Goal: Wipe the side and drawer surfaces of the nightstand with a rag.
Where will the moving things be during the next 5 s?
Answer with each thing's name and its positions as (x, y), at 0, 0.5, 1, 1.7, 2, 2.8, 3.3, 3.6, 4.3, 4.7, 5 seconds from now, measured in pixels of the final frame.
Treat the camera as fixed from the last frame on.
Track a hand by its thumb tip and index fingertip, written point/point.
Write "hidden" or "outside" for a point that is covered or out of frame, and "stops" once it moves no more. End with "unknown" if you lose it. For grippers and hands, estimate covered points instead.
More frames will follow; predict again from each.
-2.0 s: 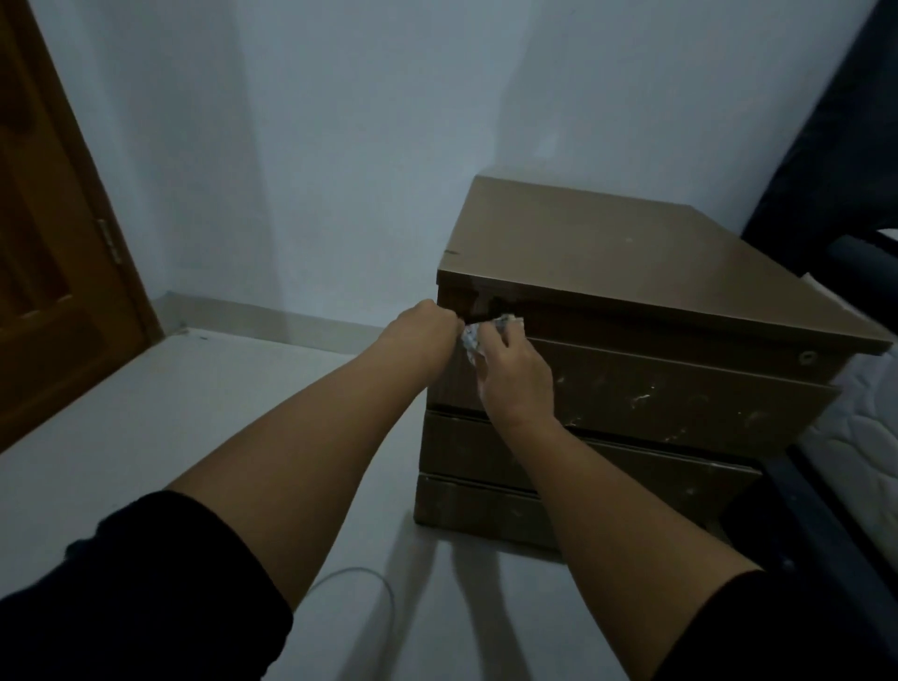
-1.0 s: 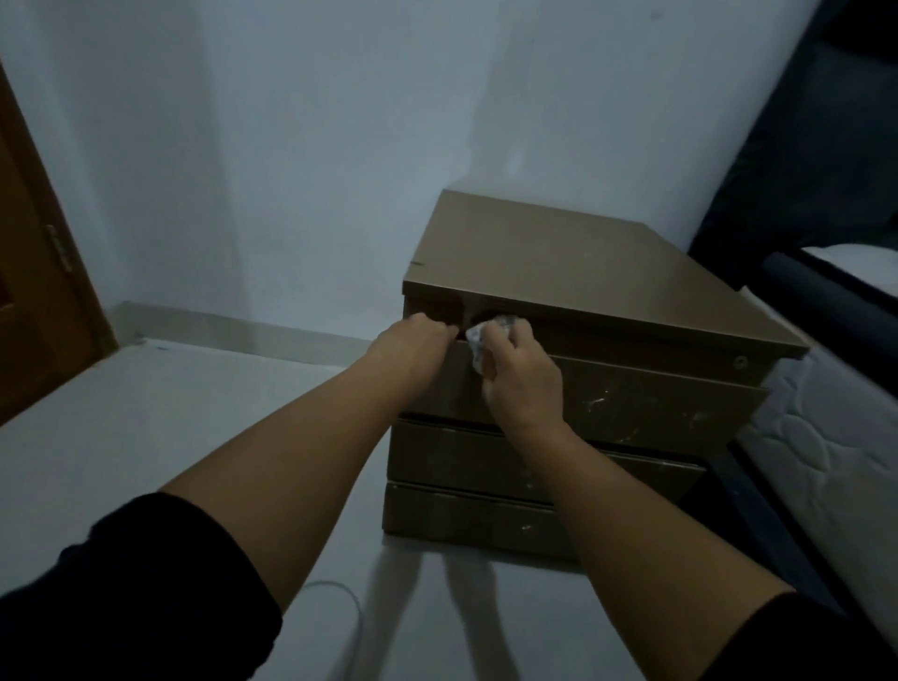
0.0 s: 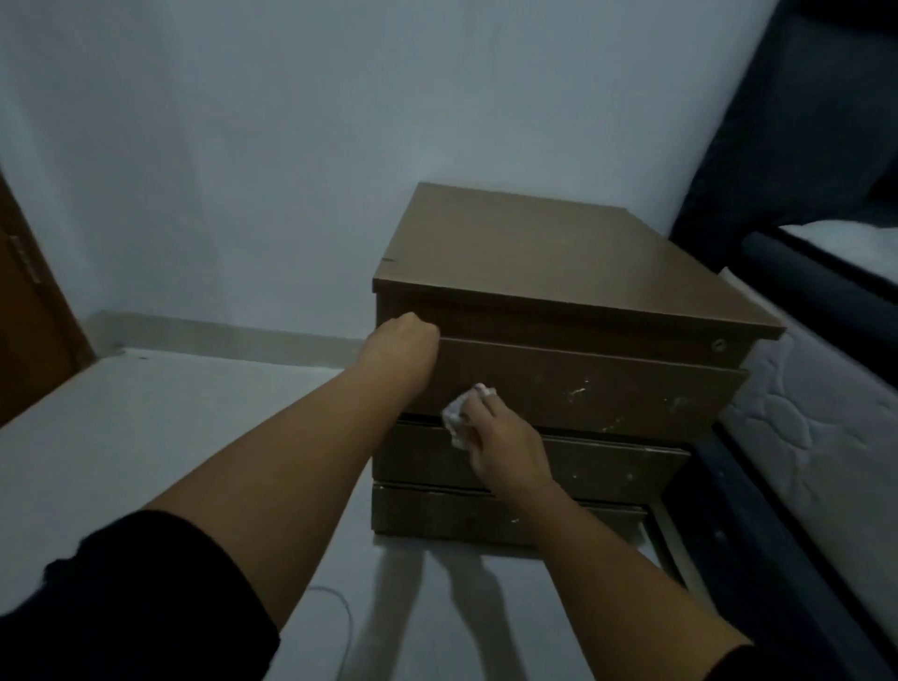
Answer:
white checked rag: (460, 414) (522, 352) (515, 412) (579, 353) (576, 368) (611, 396) (615, 408) (599, 449) (666, 390) (641, 447) (683, 410)
left hand: (410, 358)/(427, 333) (466, 359)/(498, 318) (464, 371)/(494, 320) (504, 378)/(543, 326) (513, 374)/(541, 332) (524, 372)/(549, 337) (572, 377)/(603, 339) (573, 376)/(597, 342) (619, 373)/(641, 346) (612, 366)/(631, 347) (613, 377)/(645, 344)
right hand: (466, 442)/(462, 403) (530, 365)/(533, 333) (517, 437)/(519, 408) (588, 352)/(595, 337) (581, 373)/(591, 354) (610, 406)/(609, 392) (617, 410)/(624, 393) (602, 450)/(607, 436) (676, 390)/(682, 378) (649, 447)/(652, 445) (689, 420)/(692, 413)

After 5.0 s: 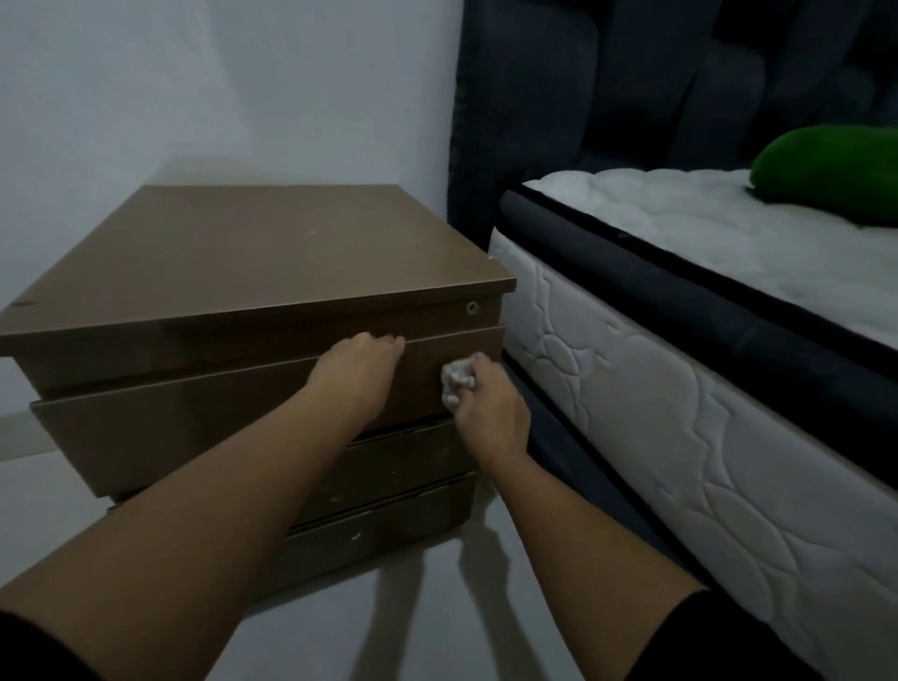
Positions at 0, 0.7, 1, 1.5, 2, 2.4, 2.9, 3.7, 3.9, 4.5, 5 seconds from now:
white checked rag: (456, 381) (474, 409) (474, 417) (420, 420) (264, 469) (185, 491) (134, 528) (428, 441) (452, 434) (465, 437) (265, 463)
brown wooden drawer: (358, 475) (358, 475) (358, 475) (358, 475) (343, 474) (340, 513) (369, 500) (357, 505) (357, 506) (340, 477) (355, 476)
left hand: (373, 371)/(403, 326) (415, 371)/(440, 317) (410, 374)/(442, 315) (251, 491)/(296, 418) (127, 555)/(145, 488) (110, 566)/(140, 501) (110, 573)/(119, 523) (313, 528)/(329, 470) (332, 539)/(333, 474) (310, 507)/(330, 442) (108, 559)/(131, 484)
right hand: (463, 388)/(464, 381) (477, 410)/(480, 405) (483, 412)/(485, 408) (427, 406)/(432, 402) (271, 452)/(266, 435) (170, 485)/(162, 466) (147, 528)/(143, 507) (440, 467)/(417, 441) (460, 456)/(446, 434) (481, 445)/(463, 420) (277, 471)/(266, 439)

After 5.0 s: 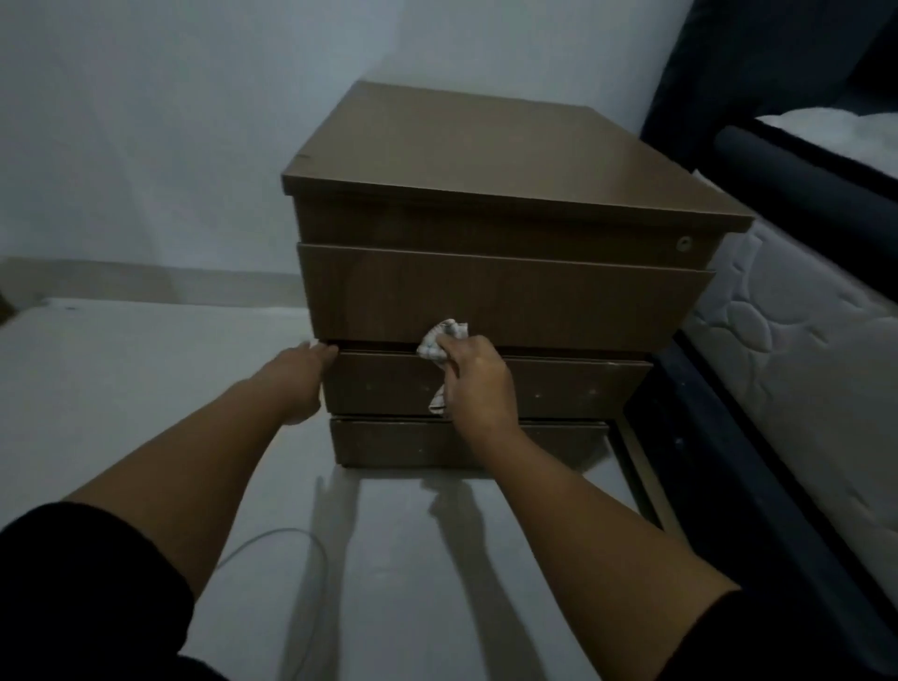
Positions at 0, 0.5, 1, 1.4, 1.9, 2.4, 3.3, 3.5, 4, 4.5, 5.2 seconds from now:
white checked rag: (441, 347) (328, 368) (359, 421) (366, 363) (371, 424) (413, 362) (410, 420) (423, 394) (450, 400) (445, 429) (489, 401)
left hand: (313, 388)/(330, 337) (285, 374)/(322, 332) (280, 375)/(335, 332) (322, 384)/(346, 341) (321, 384)/(351, 336) (358, 393)/(392, 338) (373, 384)/(396, 340) (370, 387)/(397, 339) (410, 389)/(434, 343) (403, 395)/(433, 345) (455, 388)/(476, 345)
right hand: (451, 356)/(444, 327) (346, 392)/(333, 371) (361, 428)/(354, 415) (370, 379)/(367, 363) (382, 420)/(380, 417) (425, 399)/(421, 377) (425, 424)/(418, 403) (431, 425)/(425, 396) (458, 409)/(454, 390) (455, 426)/(452, 413) (494, 407)/(489, 394)

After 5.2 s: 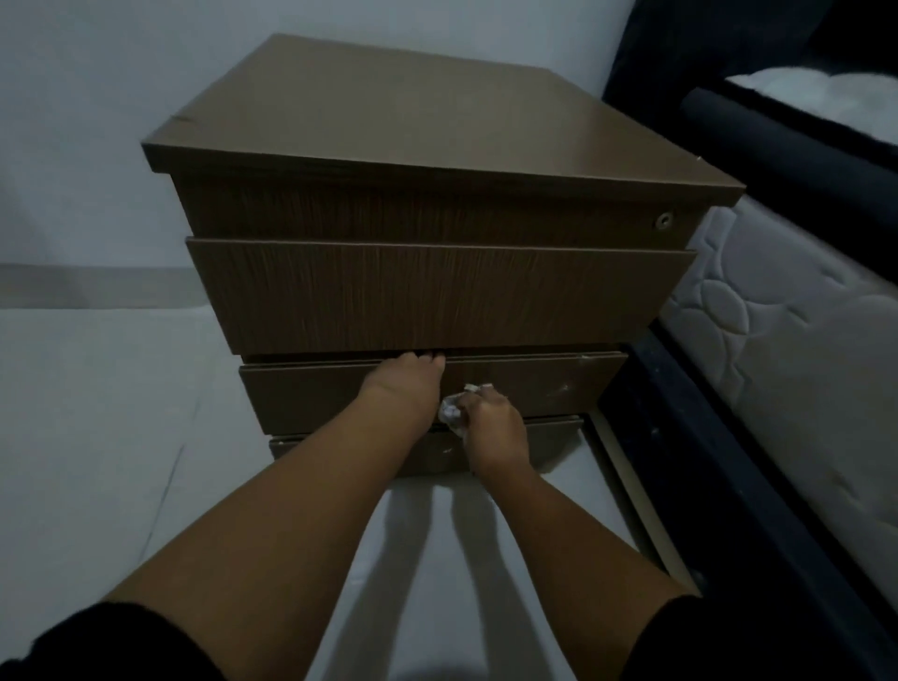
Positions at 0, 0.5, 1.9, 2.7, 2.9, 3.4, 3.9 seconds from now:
white checked rag: (455, 409) (441, 437) (544, 366) (515, 439) (557, 413) (571, 401) (547, 433)
left hand: (414, 401)/(436, 347) (408, 403)/(436, 346) (452, 403)/(486, 350) (485, 410)/(510, 344) (487, 407)/(514, 345) (517, 406)/(551, 342) (521, 402)/(550, 342)
right hand: (460, 415)/(455, 400) (448, 435)/(446, 424) (548, 384)/(547, 358) (534, 427)/(538, 421) (575, 408)/(576, 398) (594, 397)/(594, 383) (576, 419)/(582, 418)

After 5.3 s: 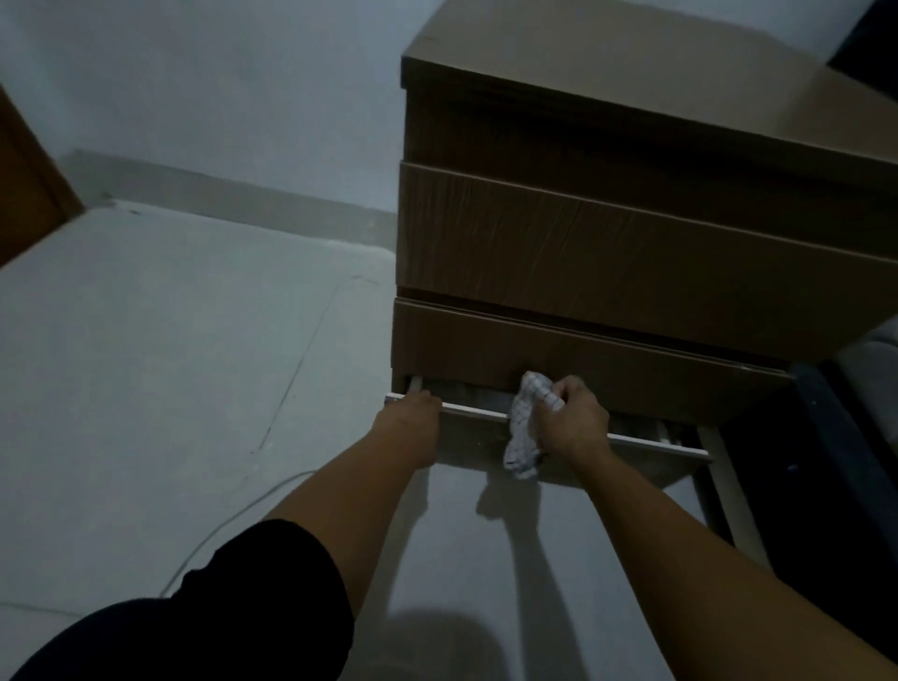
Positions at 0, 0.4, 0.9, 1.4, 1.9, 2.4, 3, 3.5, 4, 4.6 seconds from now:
white checked rag: (528, 421) (396, 380) (430, 400) (535, 420) (646, 438) (697, 456) (610, 462) (455, 424) (402, 406) (424, 434)
brown wooden drawer: (533, 447) (532, 454) (550, 454) (531, 453) (566, 455) (559, 437) (534, 421) stops
left hand: (429, 444)/(435, 404) (371, 436)/(361, 383) (387, 445)/(400, 383) (469, 466)/(492, 408) (534, 481)/(554, 426) (530, 463)/(554, 407) (464, 429)/(465, 375) (406, 399)/(396, 391) (380, 386)/(380, 385) (396, 409)/(396, 389)
right hand: (545, 398)/(547, 400) (412, 407)/(385, 378) (436, 420)/(423, 396) (540, 434)/(527, 416) (645, 455)/(634, 434) (697, 480)/(689, 463) (616, 431)/(615, 436) (461, 423)/(460, 417) (401, 406)/(402, 407) (421, 433)/(423, 438)

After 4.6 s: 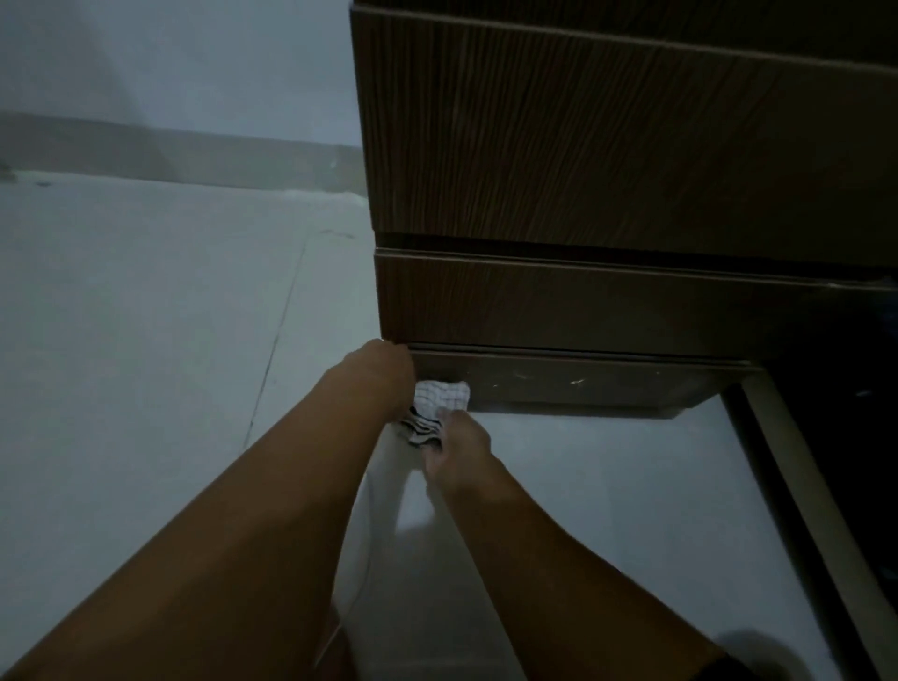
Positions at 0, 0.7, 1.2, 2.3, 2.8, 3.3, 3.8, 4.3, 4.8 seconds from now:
white checked rag: (435, 409) (445, 410) (480, 383) (514, 393) (517, 433) (556, 397) (563, 427) (600, 396) (594, 420)
left hand: (398, 389)/(394, 364) (411, 386)/(430, 336) (457, 394)/(465, 342) (491, 391)/(507, 341) (486, 387)/(504, 343) (534, 389)/(549, 347) (533, 388)/(546, 347) (586, 380)/(597, 345) (585, 381)/(596, 345)
right hand: (431, 409)/(433, 412) (445, 406)/(472, 411) (481, 374)/(481, 374) (522, 380)/(526, 381) (521, 419)/(550, 427) (576, 386)/(579, 387) (580, 409)/(582, 419) (624, 389)/(622, 392) (613, 410)/(615, 423)

